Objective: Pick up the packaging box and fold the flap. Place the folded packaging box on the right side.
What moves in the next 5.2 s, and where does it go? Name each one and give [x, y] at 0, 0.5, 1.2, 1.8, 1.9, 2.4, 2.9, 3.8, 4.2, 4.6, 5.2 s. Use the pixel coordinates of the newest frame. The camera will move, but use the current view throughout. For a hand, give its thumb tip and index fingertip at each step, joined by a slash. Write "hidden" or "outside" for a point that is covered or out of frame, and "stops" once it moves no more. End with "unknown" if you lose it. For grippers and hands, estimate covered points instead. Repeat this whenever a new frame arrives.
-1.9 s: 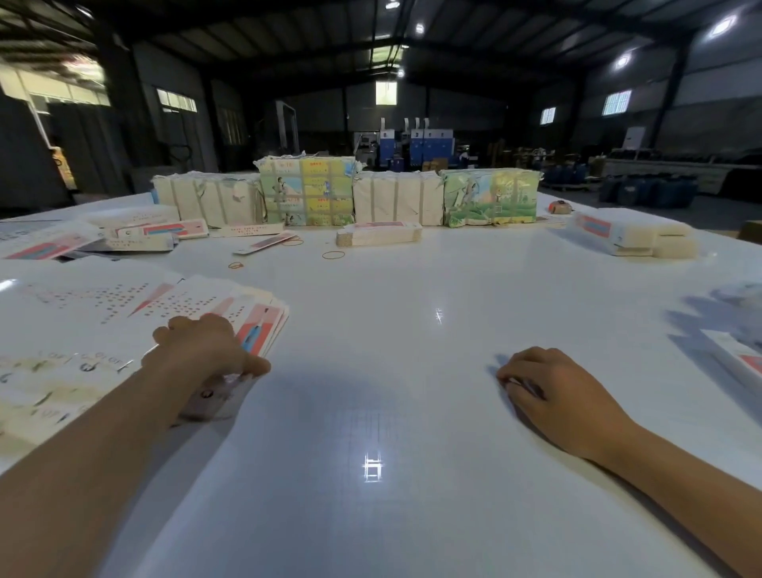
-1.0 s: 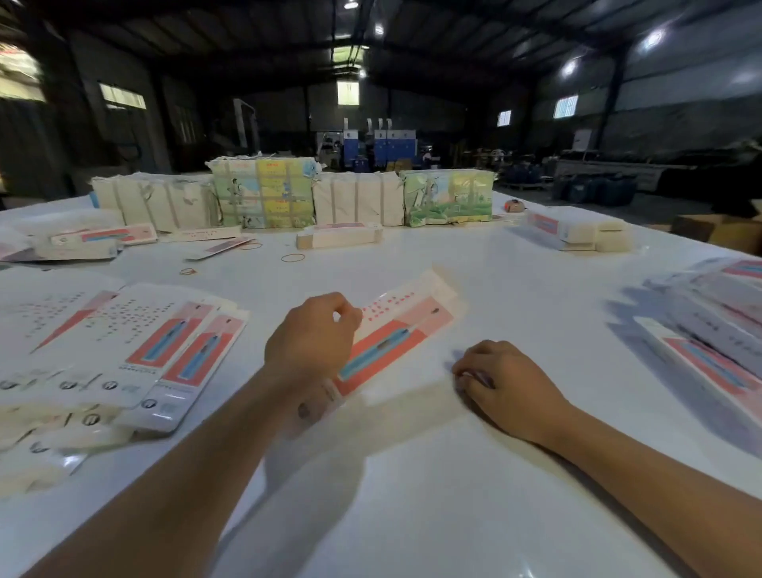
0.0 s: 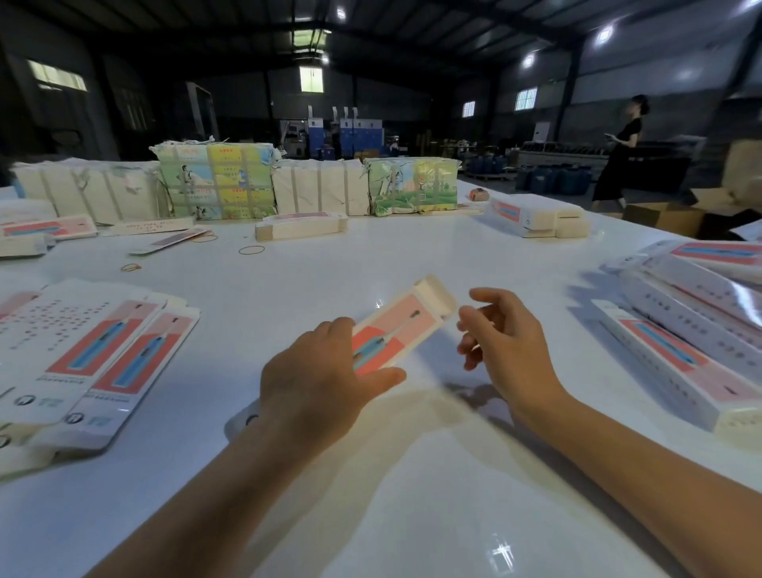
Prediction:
pink and white toothbrush box: [355, 355] [361, 364] [369, 368] [385, 377] [383, 375] [383, 374] [372, 369] [359, 366] [357, 372] [746, 141] outside
left hand: [402, 364]/[358, 332] [415, 377]/[368, 335] [433, 373]/[378, 344] [450, 387]/[400, 349] [441, 392]/[396, 330] [442, 391]/[399, 325] [431, 377]/[384, 328] [417, 365]/[371, 334] [428, 374]/[378, 326] unknown
right hand: [466, 308]/[464, 295] [444, 322]/[436, 322] [441, 311]/[438, 309] [450, 303]/[441, 330] [451, 306]/[432, 323] [461, 313]/[436, 323] [447, 316]/[433, 291] [446, 325]/[448, 334] [424, 378]/[400, 320] outside [554, 184]/[536, 170]

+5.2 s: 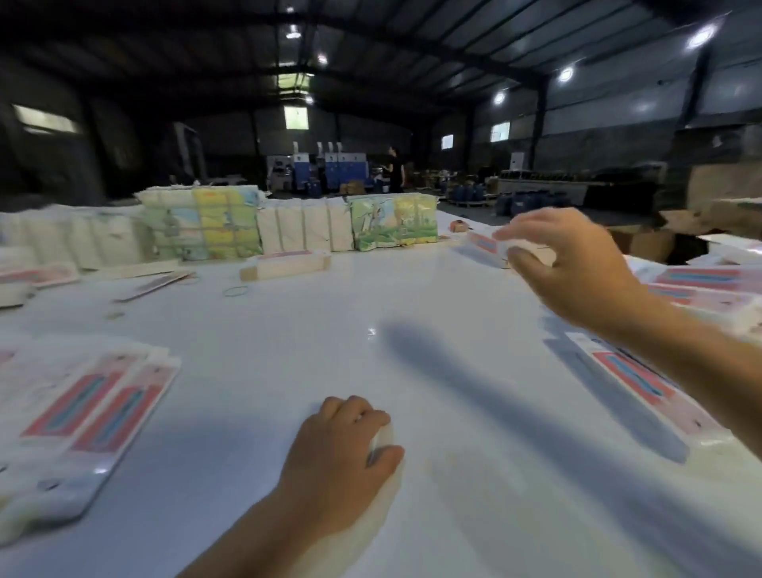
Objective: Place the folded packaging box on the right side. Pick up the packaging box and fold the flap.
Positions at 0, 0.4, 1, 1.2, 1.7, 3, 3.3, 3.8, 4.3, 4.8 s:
pink and white toothbrush box: [57, 403] [57, 403] [51, 433] [62, 422] [361, 431] [348, 420] [346, 422] [344, 426] [356, 444] [357, 442]
left hand: [400, 435]/[400, 407] [381, 436]/[374, 410] [121, 436]/[28, 421] [105, 437]/[5, 401] [349, 385]/[347, 388] [388, 431]/[332, 374] [382, 437]/[347, 397] [387, 427]/[345, 406] [410, 453]/[361, 417] [409, 442]/[363, 418]
right hand: [508, 245]/[492, 231] [415, 425]/[400, 431] [410, 430]/[397, 434] [408, 428]/[395, 430] [410, 423]/[392, 411] [414, 398]/[399, 376] [412, 403]/[410, 393] [428, 376]/[426, 376] [420, 386]/[407, 386] [424, 384]/[412, 405]

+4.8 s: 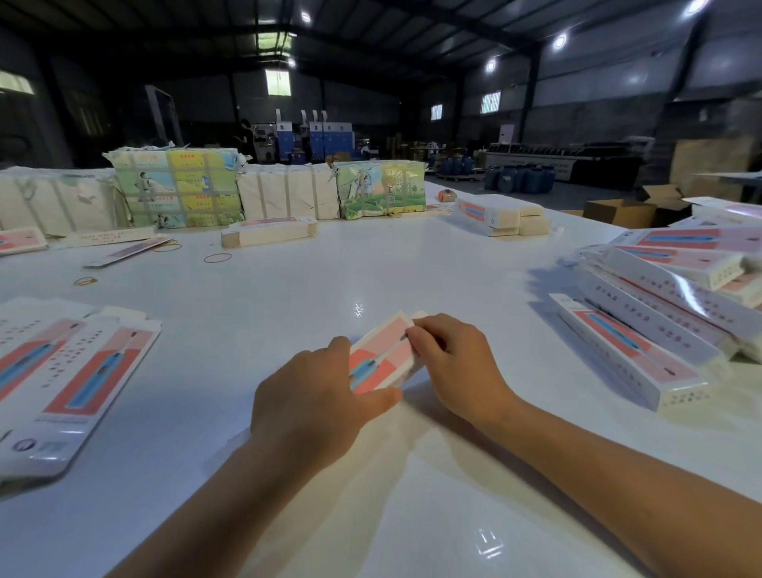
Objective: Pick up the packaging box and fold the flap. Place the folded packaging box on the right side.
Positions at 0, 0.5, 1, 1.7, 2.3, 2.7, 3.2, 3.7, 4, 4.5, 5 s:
pink and white toothbrush box: [348, 377] [354, 369] [350, 369] [347, 373] [337, 370] [335, 367] [397, 278] outside [755, 199] hidden hidden
pink and white toothbrush box: [86, 380] [86, 380] [86, 380] [86, 380] [86, 380] [86, 380] [86, 380] [86, 380] [86, 380] [86, 380] [67, 391]
left hand: [400, 378]/[353, 358] [410, 372]/[361, 353] [403, 372]/[356, 330] [401, 382]/[356, 326] [395, 360]/[345, 338] [388, 370]/[345, 347] [398, 372]/[357, 348] [383, 395]/[371, 387] [398, 384]/[395, 356] [386, 383]/[377, 360] [135, 386]/[50, 378]
right hand: [415, 326]/[403, 346] [411, 318]/[402, 313] [417, 300]/[397, 322] [433, 320]/[407, 341] [419, 315]/[424, 325] [409, 328]/[415, 323] [443, 303]/[432, 266] [739, 234]/[740, 207] [614, 163]/[609, 140] [398, 350]/[396, 358] [410, 371]/[396, 374]

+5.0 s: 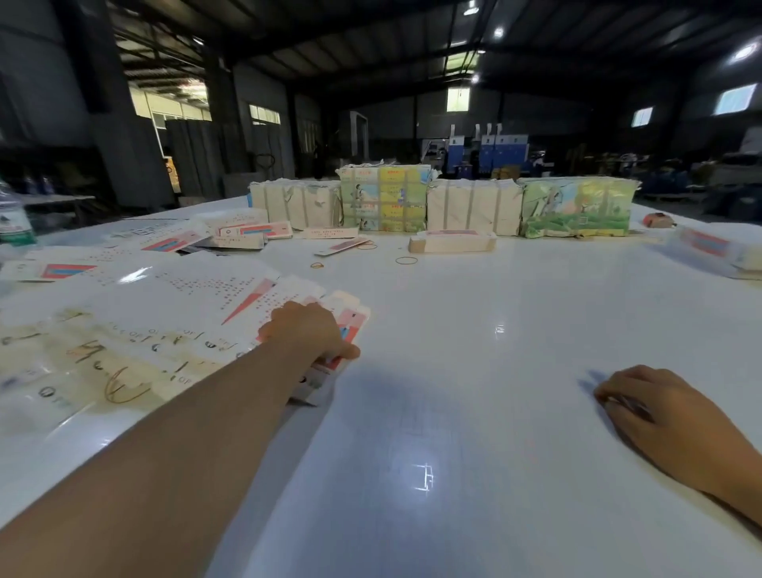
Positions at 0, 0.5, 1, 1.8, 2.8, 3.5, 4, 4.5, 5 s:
pink and white toothbrush box: [324, 343] [441, 347] [530, 418] [527, 376] [530, 386] [539, 391] [539, 383] [541, 392] [530, 377]
left hand: [358, 352]/[309, 331] [445, 303]/[439, 312] [519, 367]/[513, 386] [574, 391]/[533, 362] [592, 419]/[543, 359] [609, 417]/[554, 366] [605, 419]/[551, 349] [609, 418]/[558, 351] [591, 388]/[533, 344]
right hand: [613, 414]/[596, 412] [604, 403]/[591, 406] [652, 359]/[627, 377] [651, 354]/[634, 361] [632, 369]/[612, 372] [625, 360]/[616, 385] [650, 359]/[614, 356] [641, 365]/[632, 395] [636, 352]/[640, 375]

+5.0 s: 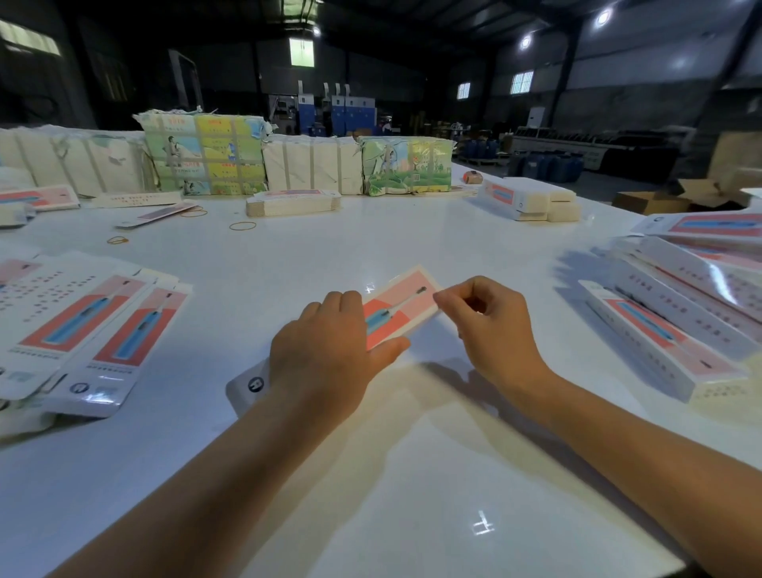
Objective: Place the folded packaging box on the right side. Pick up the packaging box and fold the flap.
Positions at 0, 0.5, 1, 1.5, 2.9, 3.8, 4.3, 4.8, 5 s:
pink and white toothbrush box: [351, 331] [347, 339] [606, 134] hidden hidden hidden hidden hidden hidden
pink and white toothbrush box: [63, 319] [63, 319] hidden hidden [91, 307] [365, 356] [356, 333] stops
left hand: [405, 330]/[357, 298] [404, 347]/[363, 306] [411, 379]/[395, 361] [427, 371]/[420, 350] [122, 284]/[73, 265] [363, 323]/[348, 319] [402, 343]/[340, 285] [395, 356]/[345, 289] [399, 359]/[356, 286]
right hand: [440, 291]/[445, 310] [409, 359]/[395, 276] [639, 156]/[640, 129] [741, 139]/[745, 109] [409, 365]/[392, 365] [447, 304]/[457, 318] [436, 301]/[426, 277] [425, 327]/[422, 303] [433, 328]/[425, 310]

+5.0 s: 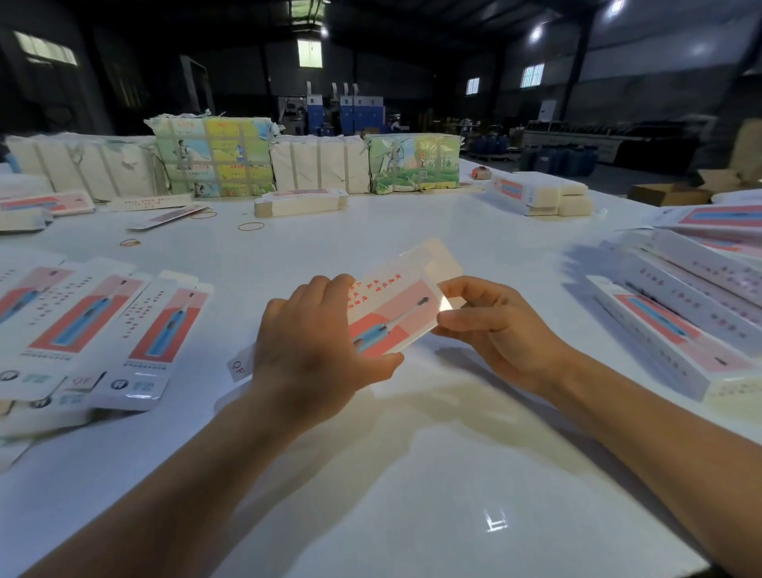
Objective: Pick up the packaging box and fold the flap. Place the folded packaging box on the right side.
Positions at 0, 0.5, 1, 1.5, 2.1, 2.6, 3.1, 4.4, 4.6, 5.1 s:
pink and white toothbrush box: [355, 327] [355, 324] [346, 320] [359, 338] [363, 335] [372, 336] [371, 330] [363, 328] [361, 326] [385, 305]
left hand: [400, 351]/[357, 280] [395, 341]/[362, 306] [392, 324]/[345, 302] [416, 353]/[359, 328] [418, 346]/[368, 306] [427, 343]/[376, 305] [423, 343]/[366, 328] [417, 330]/[366, 299] [418, 335]/[361, 300] [423, 348]/[380, 300]
right hand: [435, 321]/[426, 303] [423, 318]/[421, 315] [447, 287]/[439, 283] [439, 304]/[434, 279] [441, 300]/[435, 300] [449, 294]/[442, 311] [454, 293]/[431, 284] [448, 289]/[459, 307] [450, 292]/[456, 307] [441, 328]/[434, 273]

